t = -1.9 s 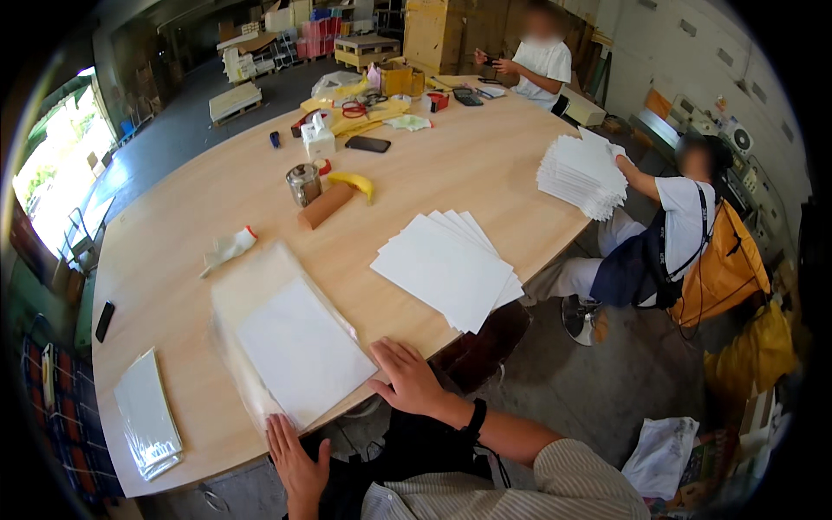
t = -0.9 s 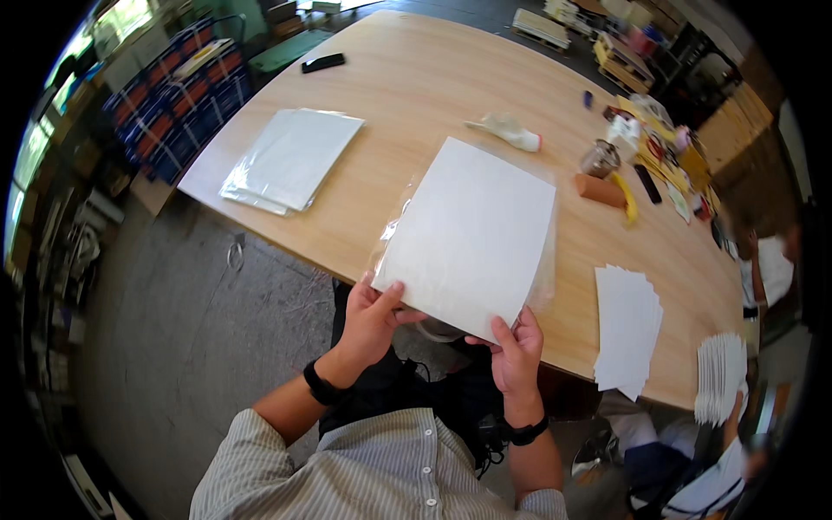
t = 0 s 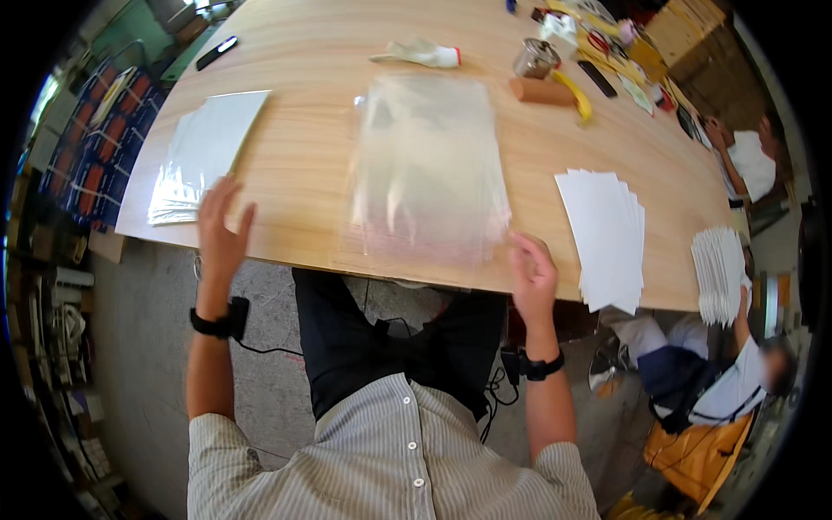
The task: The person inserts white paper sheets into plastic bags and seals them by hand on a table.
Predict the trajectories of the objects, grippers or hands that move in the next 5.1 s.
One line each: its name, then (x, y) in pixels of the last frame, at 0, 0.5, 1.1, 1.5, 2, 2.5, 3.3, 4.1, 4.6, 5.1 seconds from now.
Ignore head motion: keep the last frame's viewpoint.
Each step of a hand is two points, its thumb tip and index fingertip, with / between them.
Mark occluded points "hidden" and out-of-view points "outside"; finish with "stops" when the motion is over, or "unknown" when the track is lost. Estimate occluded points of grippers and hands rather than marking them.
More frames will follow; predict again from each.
clear plastic bag: (426, 169) (426, 169) (428, 174) (447, 200) (455, 211) (436, 194) (487, 194) (527, 186) stops
left hand: (250, 206)/(239, 183) (380, 278)/(384, 265) (386, 240)/(387, 233) (360, 224)/(346, 182) (381, 258)/(379, 212) (387, 251)/(386, 209) (398, 300)/(425, 263) (390, 291)/(402, 259) (389, 287)/(402, 252) (378, 246)/(390, 208)
right hand: (513, 249)/(513, 236) (473, 249)/(472, 236) (459, 249)/(463, 235) (553, 223)/(546, 218) (532, 271)/(530, 269) (487, 263)/(481, 262) (462, 269)/(452, 267) (597, 303)/(589, 309) (593, 309)/(589, 306) (594, 337)/(595, 314)

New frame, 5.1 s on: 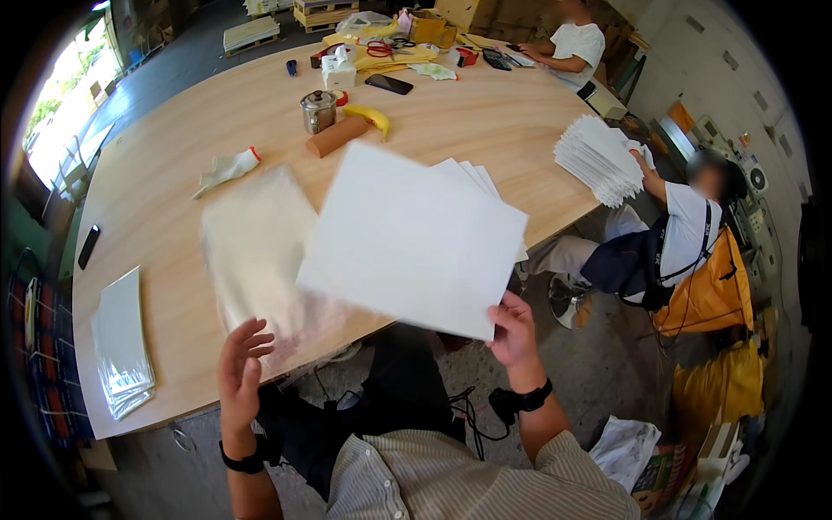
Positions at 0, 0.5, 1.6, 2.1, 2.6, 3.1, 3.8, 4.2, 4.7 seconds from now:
white paper sheet: (413, 239) (348, 353) (423, 377) (425, 361) (433, 353) (431, 367) (421, 353) (425, 345) (365, 310)
clear plastic bag: (266, 266) (266, 266) (270, 295) (277, 294) (272, 301) (278, 297) (281, 284) (294, 295) (278, 293)
left hand: (256, 356)/(253, 320) (269, 379)/(256, 338) (306, 347)/(303, 343) (330, 346)/(329, 344) (334, 346)/(333, 344) (341, 349)/(340, 349) (333, 341)/(330, 344) (354, 336)/(350, 340) (370, 334)/(367, 326)
right hand: (490, 307)/(479, 288) (444, 351)/(427, 343) (517, 367)/(499, 359) (514, 376)/(502, 362) (522, 371)/(509, 359) (520, 381)/(509, 369) (499, 373)/(488, 364) (492, 379)/(480, 369) (440, 347)/(433, 337)

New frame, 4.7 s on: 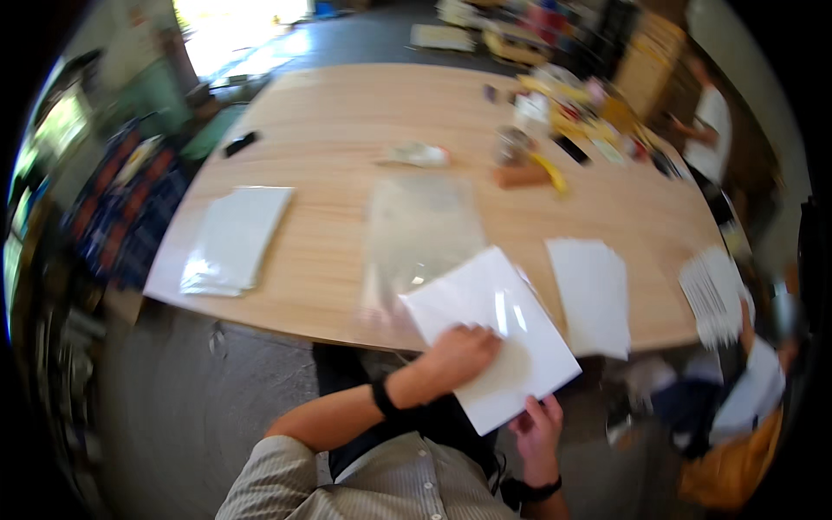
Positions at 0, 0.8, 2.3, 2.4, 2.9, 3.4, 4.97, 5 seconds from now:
white paper sheet: (491, 335) (432, 260) (434, 268) (435, 270) (434, 268) (433, 272) stops
clear plastic bag: (449, 283) (427, 253) (434, 266) (435, 268) (435, 266) (433, 270) (432, 276) (432, 277)
left hand: (483, 357)/(485, 349) (444, 329)/(445, 321) (468, 343)/(485, 327) (470, 345)/(482, 330) (472, 345)/(483, 331) (461, 338)/(482, 329) stops
right hand: (529, 397)/(526, 387) (455, 305)/(459, 304) (497, 338)/(499, 337) (494, 342)/(496, 340) (488, 335)/(488, 326) (494, 338)/(494, 331) (498, 342)/(499, 337) (498, 343)/(498, 338)

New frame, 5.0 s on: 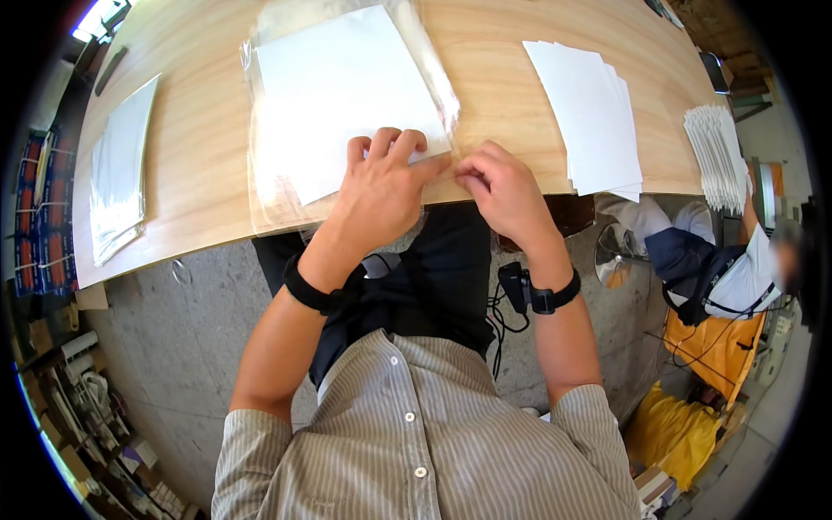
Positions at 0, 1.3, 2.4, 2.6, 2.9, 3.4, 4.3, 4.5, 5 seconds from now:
white paper sheet: (347, 103) (347, 99) (362, 101) (353, 106) (350, 109) (332, 111) stops
clear plastic bag: (347, 103) (347, 99) (362, 101) (353, 106) (350, 109) (332, 111) stops
thin adhesive backing strip: hidden hidden (551, 221) (556, 230) (567, 221) hidden hidden hidden hidden
left hand: (409, 180)/(444, 162) (408, 176)/(443, 161) (334, 225)/(350, 195) (288, 236)/(298, 203) (280, 236)/(289, 207) (313, 262)/(309, 211) (284, 213)/(282, 210) (281, 210)/(279, 205) (277, 199)/(276, 195)
right hand: (466, 177)/(466, 170) (470, 181)/(466, 177) (572, 236)/(573, 223) (579, 231)/(582, 209) (589, 231)/(592, 210) (583, 219)/(585, 214) (434, 174)/(434, 163) (433, 159)/(435, 155) (429, 153)/(432, 150)

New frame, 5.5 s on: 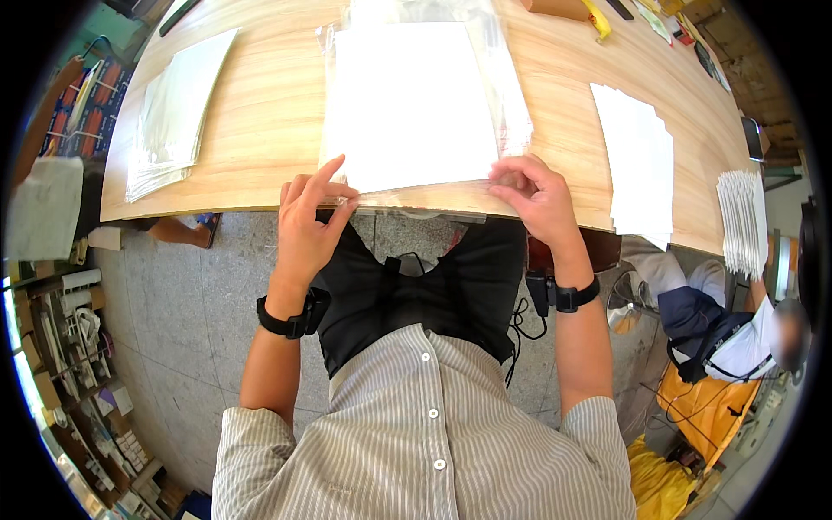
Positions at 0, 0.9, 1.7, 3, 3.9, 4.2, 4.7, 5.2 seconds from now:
white paper sheet: (411, 108) (403, 107) (400, 106) (398, 103) (381, 80) (220, 79) (190, 101) (166, 108)
clear plastic bag: (411, 108) (403, 107) (400, 106) (398, 103) (381, 80) (220, 79) (190, 101) (166, 108)
left hand: (349, 202)/(351, 179) (346, 187)/(338, 192) (340, 186)/(328, 197) (366, 208)/(330, 161) (322, 152)/(320, 119) (161, 152)/(162, 130) (143, 157)/(147, 146) (210, 132)/(182, 122)
right hand: (494, 189)/(493, 170) (486, 169)/(496, 171) (480, 159)/(496, 168) (461, 191)/(480, 141) (468, 204)/(502, 138) (476, 200)/(501, 144) (474, 197)/(498, 151) (470, 194)/(492, 154)

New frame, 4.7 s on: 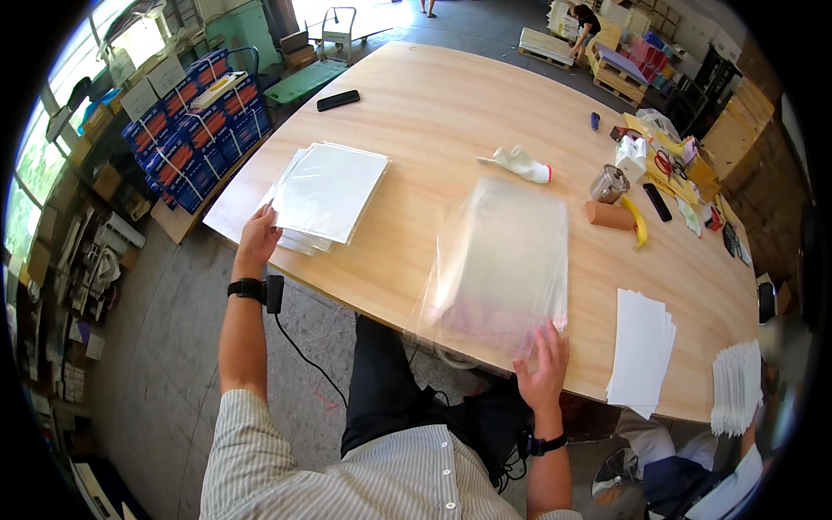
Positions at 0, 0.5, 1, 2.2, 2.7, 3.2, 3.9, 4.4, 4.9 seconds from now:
clear plastic bag: (499, 270) (499, 270) (499, 270) (499, 270) (506, 265) (512, 268) stops
left hand: (271, 206)/(277, 199) (342, 231)/(322, 208) (334, 234)/(333, 214) (442, 327)/(451, 325) (458, 318)/(459, 313) (470, 319)/(471, 317) (486, 315)/(495, 310) (472, 331)/(477, 302) (472, 326)/(469, 274)
right hand: (512, 359)/(538, 331) (510, 357)/(533, 332) (509, 359)/(533, 333) (507, 360)/(528, 333) (544, 318)/(560, 300) (523, 351)/(535, 331) (535, 334)/(539, 336) (533, 340)/(532, 339) (553, 328)/(556, 327)

